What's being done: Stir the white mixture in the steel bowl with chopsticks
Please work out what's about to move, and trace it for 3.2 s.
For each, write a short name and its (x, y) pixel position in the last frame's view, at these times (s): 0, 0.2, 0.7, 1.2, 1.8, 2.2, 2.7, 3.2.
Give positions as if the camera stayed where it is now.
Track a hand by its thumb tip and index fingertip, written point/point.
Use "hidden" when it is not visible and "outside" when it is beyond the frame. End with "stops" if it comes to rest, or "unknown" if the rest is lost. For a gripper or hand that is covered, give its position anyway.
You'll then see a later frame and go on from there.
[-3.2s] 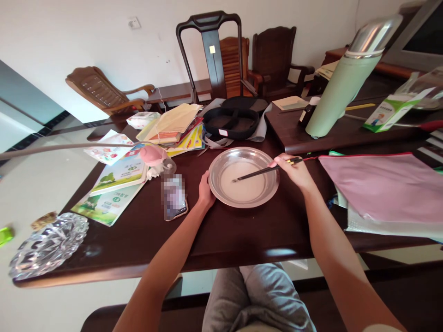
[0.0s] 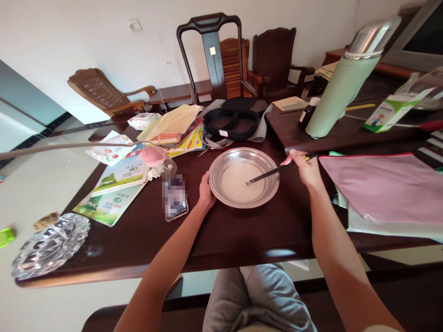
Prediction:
pair of black chopsticks: (280, 168) (269, 166) (278, 163) (283, 166) (270, 169) (272, 170) (270, 166) (278, 163)
right hand: (287, 149)/(284, 164) (276, 158)/(273, 167) (283, 152)/(279, 163) (290, 148)/(285, 163) (276, 159)/(273, 169) (278, 157)/(276, 169) (276, 157)/(273, 167) (283, 151)/(279, 163)

